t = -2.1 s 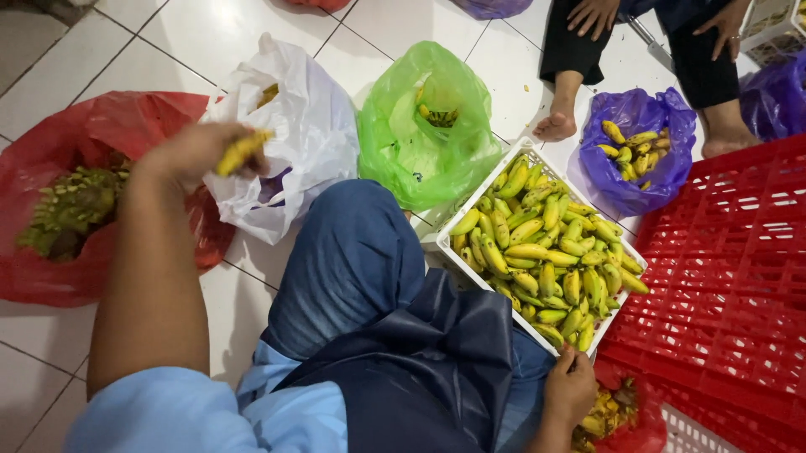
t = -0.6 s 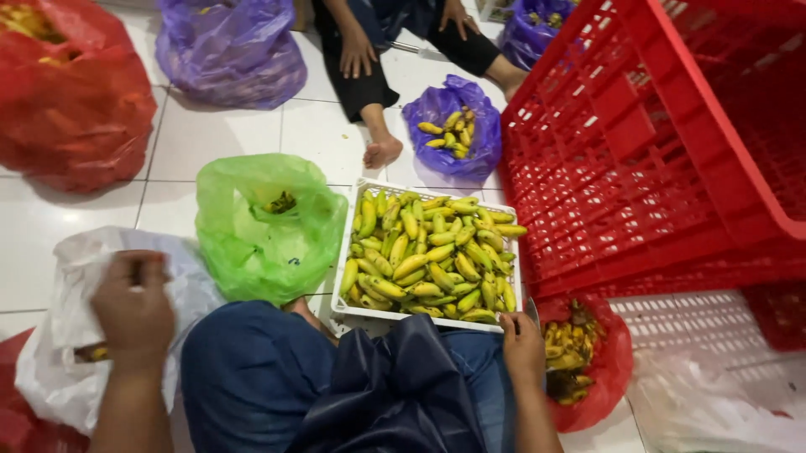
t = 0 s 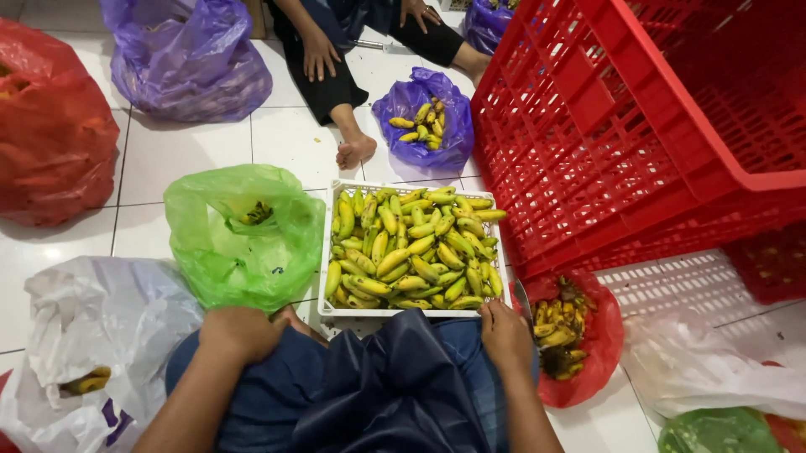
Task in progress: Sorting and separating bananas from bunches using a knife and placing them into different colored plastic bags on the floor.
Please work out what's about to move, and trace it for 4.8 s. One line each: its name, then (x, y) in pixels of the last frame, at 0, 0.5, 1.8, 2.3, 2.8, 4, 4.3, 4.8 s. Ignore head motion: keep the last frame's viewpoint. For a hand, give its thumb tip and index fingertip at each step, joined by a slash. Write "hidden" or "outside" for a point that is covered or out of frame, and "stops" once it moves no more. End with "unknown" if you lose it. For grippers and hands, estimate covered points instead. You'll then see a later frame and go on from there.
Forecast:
white plastic crate of bananas: (413, 249) (413, 249) (417, 244) (414, 239) (409, 236) (414, 232) stops
yellow banana with dark tip: (332, 279) (332, 279) (332, 279) (332, 279) (332, 279) (332, 279) (332, 279) (338, 252)
left hand: (286, 315)/(254, 334) (365, 386)/(343, 355) (334, 252)/(323, 235) (334, 251)/(323, 230) (328, 251)/(318, 234) (336, 257)/(318, 250) (335, 256)/(318, 245) (336, 265)/(329, 254)
right hand: (484, 309)/(487, 311) (460, 322)/(465, 320) (409, 339)/(409, 337) (398, 330)/(395, 328) (395, 325)/(387, 321) (406, 328)/(407, 332) (395, 332)/(398, 332) (406, 300)/(400, 304)

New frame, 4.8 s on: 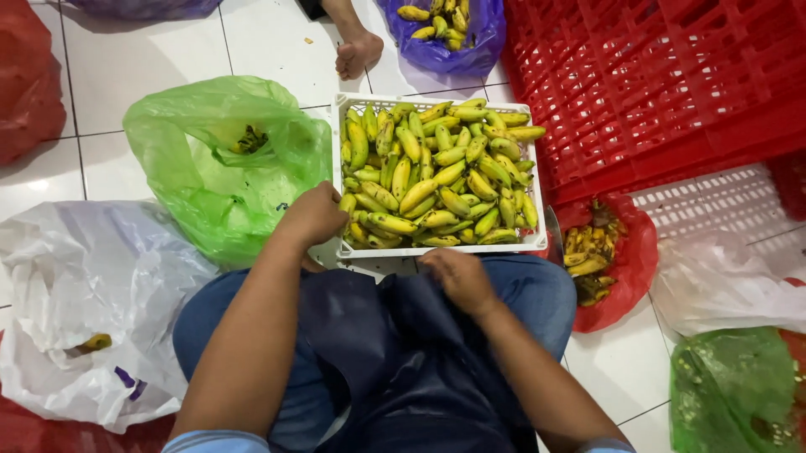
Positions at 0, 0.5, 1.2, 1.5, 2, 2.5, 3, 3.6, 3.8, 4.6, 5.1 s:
white plastic crate of bananas: (438, 175) (428, 177) (429, 175) (423, 177) (429, 181) (416, 182) (436, 183) stops
yellow banana with dark tip: (346, 205) (346, 184) (341, 170) (322, 164) (218, 159) (246, 158) (442, 249) hidden hidden hidden hidden
left hand: (348, 225)/(338, 211) (338, 192)/(339, 179) (346, 187)/(348, 162) (330, 169)/(329, 153) (245, 162)/(223, 136) (262, 169)/(241, 156) (423, 265)/(422, 234) (361, 206)/(366, 199) (362, 206)/(359, 206) (351, 200)/(348, 217) (345, 201)/(346, 187)
right hand: (430, 260)/(422, 264) (528, 179)/(515, 195) (521, 181)/(509, 195) (514, 180)/(504, 191) (513, 185)/(505, 198) (503, 190)/(505, 193) (432, 269)/(442, 241) (652, 253)/(667, 241) (625, 230)/(617, 227) (535, 208)/(533, 213) (518, 213)/(525, 208)

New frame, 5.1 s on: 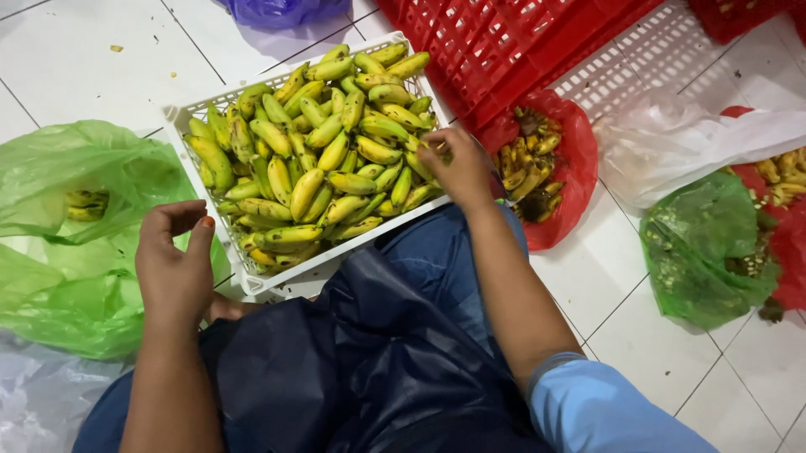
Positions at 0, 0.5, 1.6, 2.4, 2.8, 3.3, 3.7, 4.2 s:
small yellow banana: (293, 234) (293, 234) (293, 234) (293, 234) (294, 233) (223, 216) (239, 235) (234, 228)
yellow-green banana: hidden hidden hidden hidden (333, 213) (339, 207) (339, 210) (433, 122)
left hand: (205, 227)/(199, 211) (216, 229)/(210, 211) (229, 230)/(227, 215) (276, 243)/(267, 227) (286, 256)/(270, 237) (228, 240)/(208, 236) (239, 250)/(220, 247) (237, 243)/(219, 237)
right hand: (420, 155)/(426, 146) (458, 135)/(455, 122) (424, 157)/(424, 142) (378, 183)/(377, 177) (338, 221)/(329, 203) (339, 216)/(335, 199) (338, 218)/(335, 198) (443, 125)/(438, 118)

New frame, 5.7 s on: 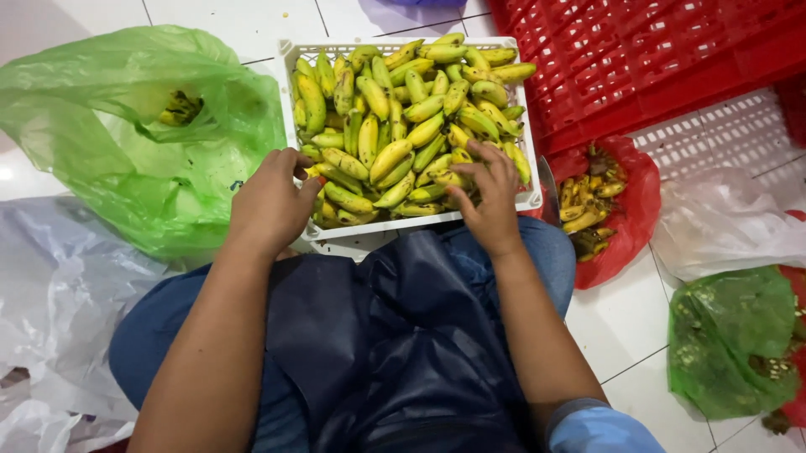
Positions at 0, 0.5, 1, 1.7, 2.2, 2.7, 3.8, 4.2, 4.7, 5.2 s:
plump yellow-green banana: (428, 194) (428, 194) (428, 194) (436, 211) (436, 196) (383, 167) (389, 164) stops
left hand: (315, 185)/(306, 170) (315, 185)/(306, 170) (316, 186)/(307, 172) (318, 189)/(307, 174) (312, 183)/(301, 171) (312, 185)/(301, 174) (319, 182)/(304, 168) (318, 183)/(305, 172) (318, 185)/(307, 173) (373, 189)/(377, 176)
right hand: (443, 186)/(450, 170) (421, 195)/(417, 172) (454, 176)/(454, 154) (459, 197)/(437, 187) (458, 194)/(444, 182) (368, 198)/(368, 180) (454, 70)/(445, 52) (430, 165)/(425, 157) (413, 175)/(424, 156) (391, 207)/(394, 185)

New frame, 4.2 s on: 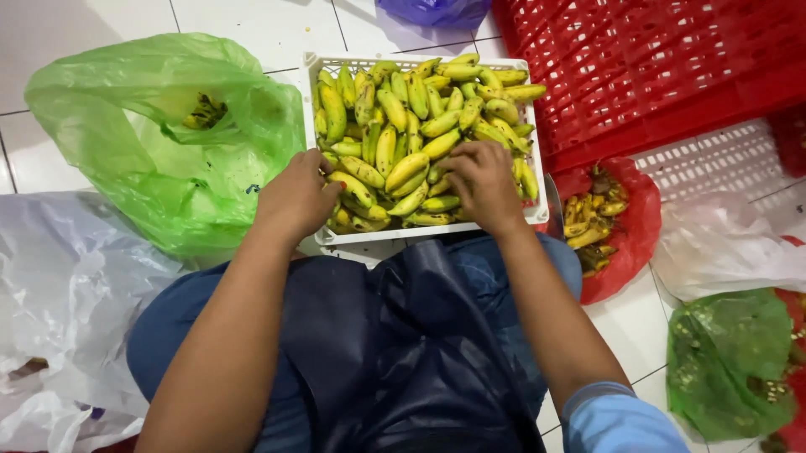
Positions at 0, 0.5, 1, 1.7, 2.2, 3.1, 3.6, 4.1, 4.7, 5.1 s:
small light green banana: hidden hidden (402, 182) (404, 203) (402, 212) (483, 160) (488, 171) (474, 179) (427, 210) (425, 218)
left hand: (338, 187)/(325, 176) (337, 189)/(326, 177) (391, 195)/(395, 183) (402, 217)/(398, 197) (395, 213)/(399, 199) (352, 182)/(356, 180) (351, 169)/(346, 195) (351, 189)/(370, 166) (397, 221)/(412, 188) (397, 224)/(404, 200)
right hand: (446, 175)/(441, 167) (429, 183)/(441, 166) (408, 213)/(413, 192) (412, 207)/(411, 192) (408, 208)/(407, 192) (507, 155)/(502, 147) (514, 158)/(503, 148) (493, 162)/(478, 146) (406, 208)/(409, 180) (403, 215)/(402, 198)

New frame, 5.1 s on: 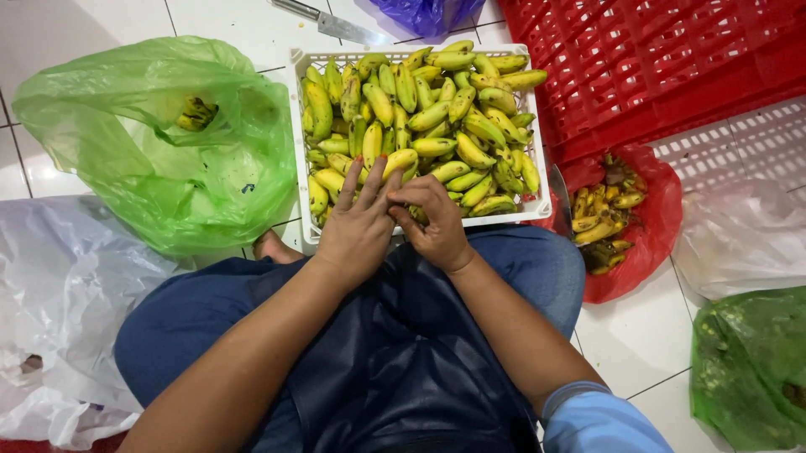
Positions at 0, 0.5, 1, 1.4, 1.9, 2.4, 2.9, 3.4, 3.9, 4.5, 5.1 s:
small light green banana: (413, 211) (411, 219) (404, 210) (406, 214) (402, 224) (398, 222) (398, 224) (403, 225) stops
left hand: (388, 218)/(394, 194) (388, 222)/(385, 209) (397, 242)/(375, 236) (398, 249)/(372, 245) (399, 257)/(374, 249) (401, 258)/(375, 252) (400, 256)/(377, 251) stops
right hand: (391, 209)/(387, 191) (392, 213)/(384, 208) (396, 216)/(381, 209) (395, 219)/(379, 209) (392, 220)/(384, 213) (391, 220)/(384, 216) (391, 222)/(382, 215) (392, 223)/(387, 219) (391, 221)/(386, 216) (390, 221)/(390, 218) (391, 220)/(383, 217)

